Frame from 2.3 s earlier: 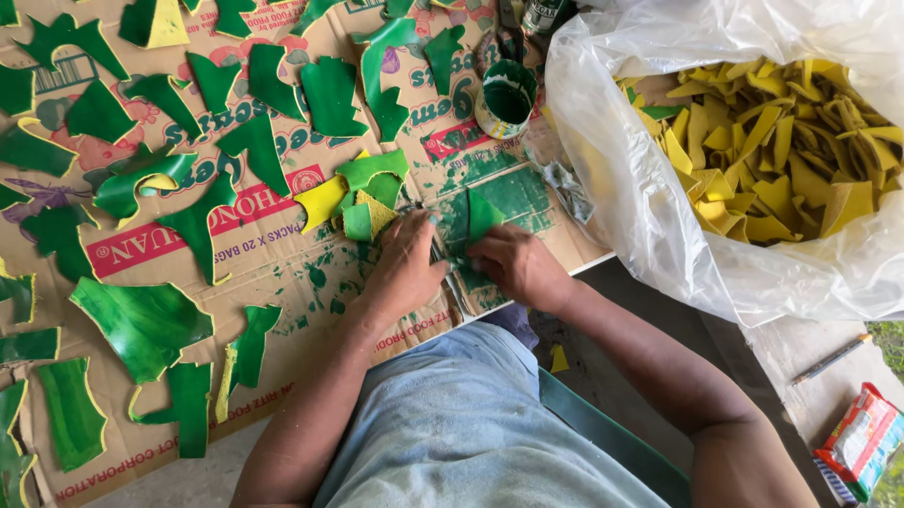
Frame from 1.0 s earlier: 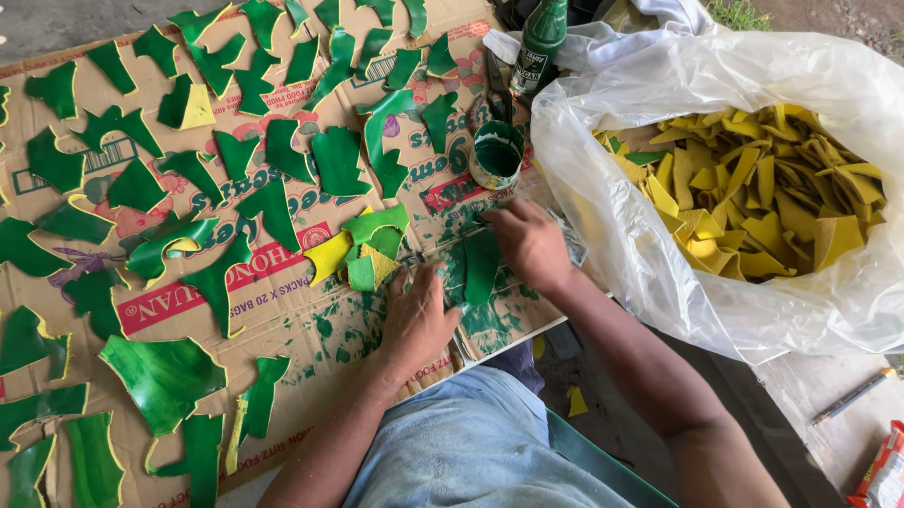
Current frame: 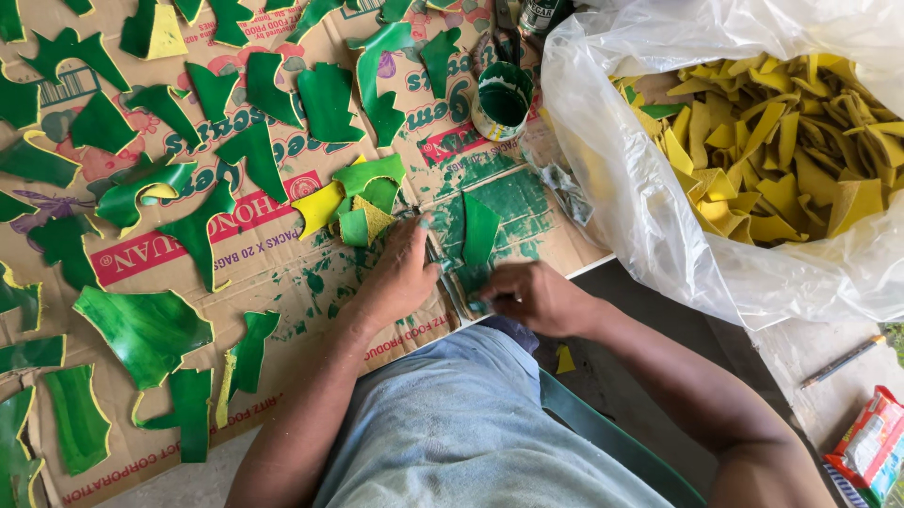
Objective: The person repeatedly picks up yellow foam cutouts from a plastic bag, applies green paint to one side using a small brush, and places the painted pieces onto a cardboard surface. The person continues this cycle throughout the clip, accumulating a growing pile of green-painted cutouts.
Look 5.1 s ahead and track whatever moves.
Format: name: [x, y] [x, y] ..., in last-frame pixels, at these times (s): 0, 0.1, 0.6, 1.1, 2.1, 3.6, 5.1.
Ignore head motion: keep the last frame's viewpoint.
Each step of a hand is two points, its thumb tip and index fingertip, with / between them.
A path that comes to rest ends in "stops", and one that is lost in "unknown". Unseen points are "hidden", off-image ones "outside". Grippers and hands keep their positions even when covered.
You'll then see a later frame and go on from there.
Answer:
paint-soaked green sponge dauber: [480, 302] [498, 321] [512, 295] [486, 247] [493, 241] [502, 248] [551, 131]
tapered green foam cutout: [479, 229] [478, 227] [471, 235] [324, 246] outside hidden hidden
notched green foam cutout with yellow back: [371, 171] [371, 171] [371, 171] [371, 171] [371, 171] [382, 174] [527, 244]
left hand: [438, 263]/[428, 210] [447, 267]/[431, 222] [475, 276]/[444, 244] [335, 286]/[291, 254] outside [362, 176]/[353, 158] [527, 220]/[520, 224]
right hand: [497, 307]/[484, 297] [512, 324]/[501, 314] [526, 303]/[515, 290] [504, 262]/[489, 245] [509, 255]/[498, 237] [518, 258]/[509, 245] [555, 144]/[563, 134]

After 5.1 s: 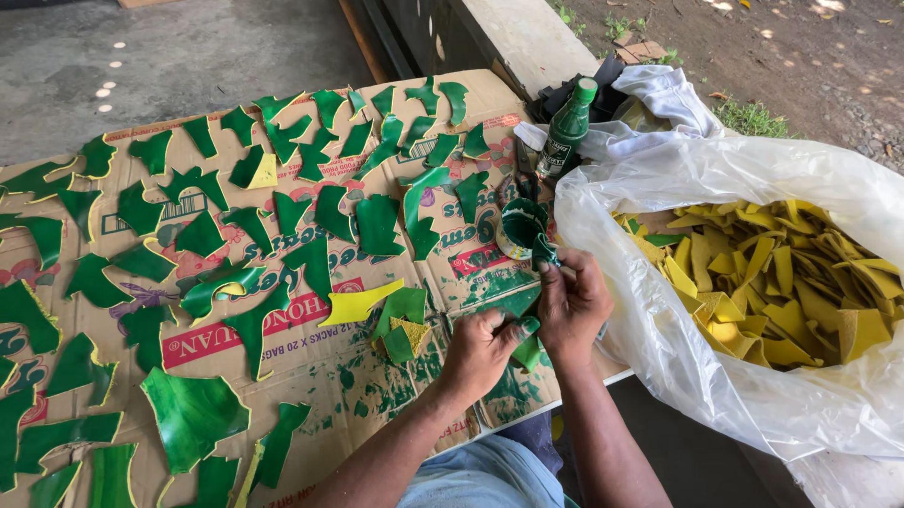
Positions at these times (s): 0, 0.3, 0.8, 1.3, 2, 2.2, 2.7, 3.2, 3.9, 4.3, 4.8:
paint-soaked green sponge dauber: [544, 253] [526, 273] [528, 252] [575, 245] [573, 244] [575, 236] [538, 235] [504, 213] [490, 298] [485, 304] [479, 311]
notched green foam cutout with yellow back: [528, 343] [518, 356] [533, 341] [553, 333] [494, 379] [499, 334] [495, 329] [485, 326] [480, 327] [481, 342] [485, 346]
thin metal blade tool: hidden hidden hidden hidden [459, 382] [459, 382] [476, 295] hidden hidden hidden hidden
left hand: [528, 322]/[523, 327] [525, 308]/[528, 326] [532, 352]/[539, 350] [554, 339]/[557, 344] [481, 365]/[494, 348] [481, 322]/[488, 293] [473, 324]/[476, 309] [472, 319]/[469, 300] [468, 350]/[460, 311] [469, 350]/[447, 282] [463, 360]/[464, 302]
right hand: [548, 262]/[554, 255] [535, 279]/[539, 275] [539, 266]/[543, 257] [578, 251]/[585, 243] [572, 252]/[580, 245] [574, 244]/[580, 233] [544, 244]/[541, 232] [515, 207]/[506, 213] [498, 313]/[491, 302] [477, 314]/[470, 303] [487, 318]/[481, 307]

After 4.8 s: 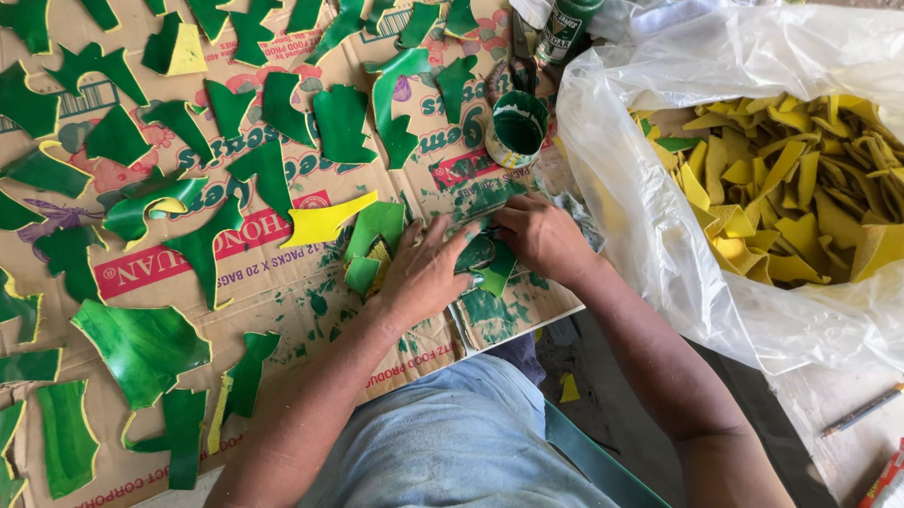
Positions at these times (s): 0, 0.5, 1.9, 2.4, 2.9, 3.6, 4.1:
paint-soaked green sponge dauber: [490, 226] [489, 262] [540, 246] [497, 281] [494, 310] [492, 237] [509, 214]
notched green foam cutout with yellow back: [497, 268] [489, 269] [512, 267] [502, 246] [503, 258] [498, 266] [489, 265]
thin metal blade tool: hidden hidden [498, 229] hidden hidden hidden [475, 222]
left hand: [470, 279]/[474, 215] [465, 270]/[480, 248] [489, 232]/[491, 230] [474, 221]/[470, 219] [478, 226]/[473, 216] [463, 221]/[459, 207] [458, 226]/[461, 185]
right hand: [499, 234]/[493, 222] [511, 284]/[500, 267] [553, 257]/[548, 242] [513, 297]/[503, 284] [508, 316]/[495, 308] [512, 241]/[505, 228] [522, 223]/[518, 206]

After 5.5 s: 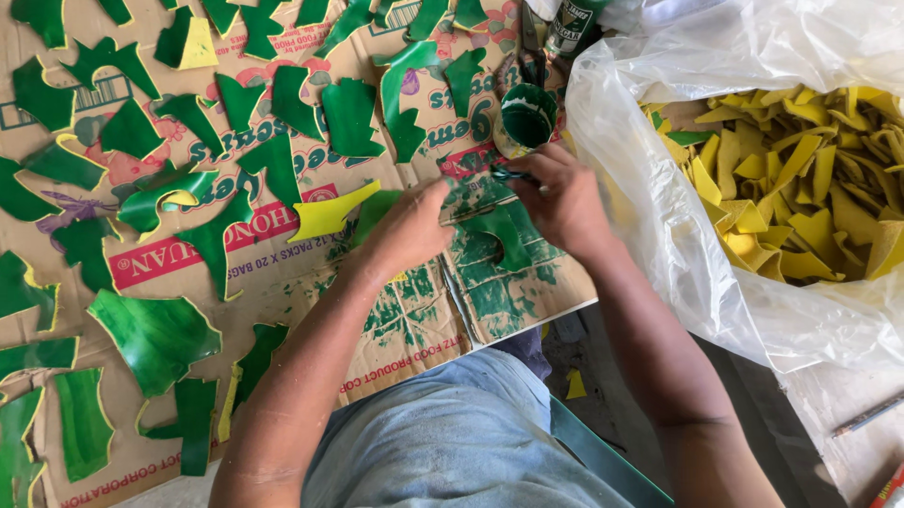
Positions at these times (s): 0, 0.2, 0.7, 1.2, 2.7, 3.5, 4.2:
paint-soaked green sponge dauber: [503, 175] [506, 199] [499, 246] [473, 216] [480, 224] [471, 224] hidden
notched green foam cutout with yellow back: [504, 234] [495, 235] [491, 217] [507, 252] [505, 257] [506, 256] [500, 232]
left hand: [453, 225]/[453, 181] [462, 230]/[455, 210] [466, 228]/[453, 216] [450, 232]/[447, 205] [453, 214]/[468, 173] [441, 209]/[443, 157] [471, 226]/[481, 174]
right hand: [512, 189]/[509, 172] [521, 209]/[513, 190] [513, 255]/[506, 243] [495, 233]/[482, 221] [499, 234]/[489, 222] [485, 227]/[474, 216] [513, 287]/[505, 277]

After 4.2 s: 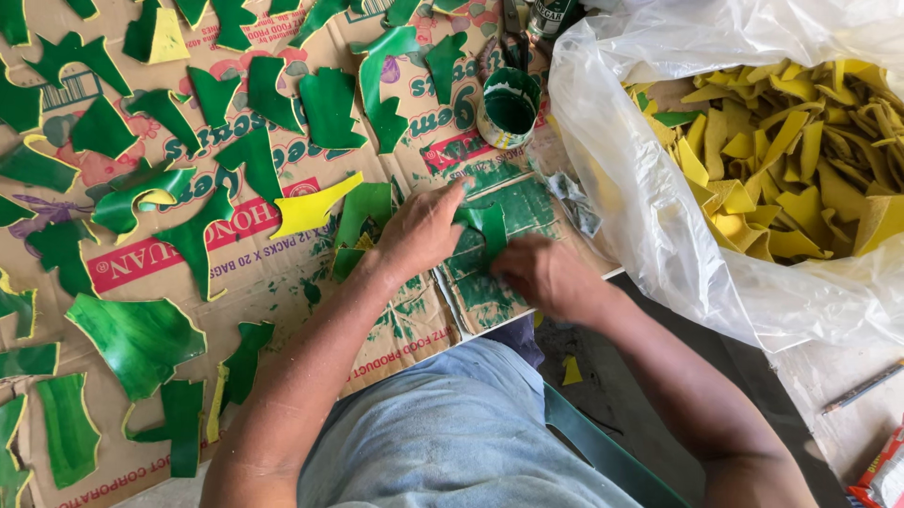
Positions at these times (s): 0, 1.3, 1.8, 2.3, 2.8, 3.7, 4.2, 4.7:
paint-soaked green sponge dauber: hidden [519, 210] [553, 218] [559, 203] [563, 184] [554, 198] [552, 200] [548, 194]
notched green foam cutout with yellow back: [490, 230] [484, 237] [500, 249] [402, 218] outside [132, 247] [134, 246] [33, 239]
thin metal blade tool: hidden hidden [460, 227] hidden hidden hidden hidden outside
left hand: [461, 226]/[468, 174] [436, 229]/[449, 208] [449, 228]/[449, 224] [378, 233]/[368, 228] outside [43, 280]/[61, 277] [55, 256]/[61, 254] outside
right hand: [504, 285]/[496, 275] [534, 220]/[528, 204] [567, 229]/[564, 213] [571, 216]/[570, 197] [563, 199]/[564, 190] stops

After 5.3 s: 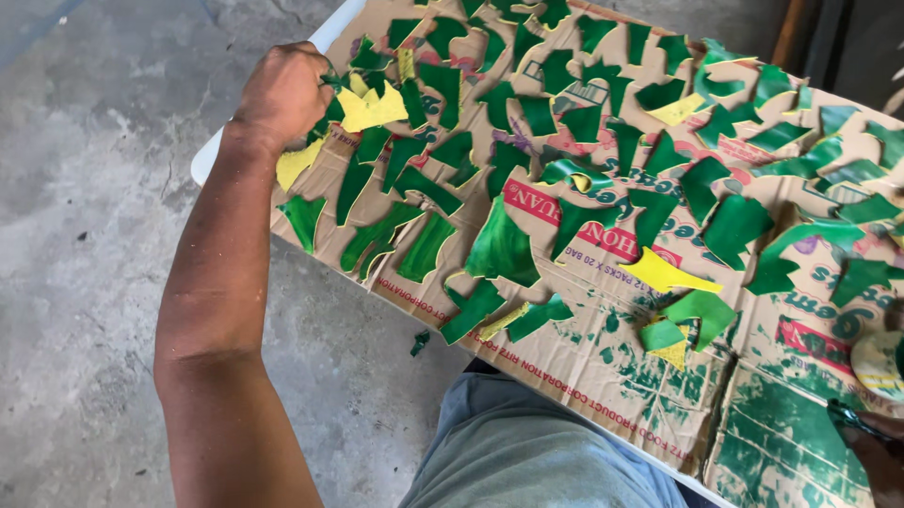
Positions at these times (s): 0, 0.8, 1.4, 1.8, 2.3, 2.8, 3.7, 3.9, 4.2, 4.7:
paint-soaked green sponge dauber: [840, 412] [824, 403] [790, 370] [814, 376] [841, 422] outside outside outside [866, 417] [869, 414]
notched green foam cutout with yellow back: [370, 109] [336, 111] [318, 86] hidden hidden hidden hidden hidden hidden hidden
folded light green and yellow foam cutout: [664, 339] [664, 339] [664, 339] [664, 339] [647, 304] [784, 422] [818, 483] [761, 468] [731, 437] [772, 459]
thin metal blade tool: [331, 80] hidden hidden hidden hidden hidden hidden hidden hidden [695, 355]
left hand: [329, 91]/[326, 72] [302, 112]/[300, 117] [307, 125]/[302, 120] [548, 247]/[549, 229] [630, 305]/[627, 274] [766, 429]/[778, 399] [807, 467]/[792, 459] [789, 462]/[777, 454] [766, 423]/[801, 401] [754, 475]/[757, 442]
right hand: [835, 416]/[837, 405] [822, 400]/[828, 384] [798, 387]/[811, 375] [819, 392]/[833, 376] [840, 437]/[857, 426] outside outside outside [877, 427]/[879, 421] [874, 422]/[871, 411]

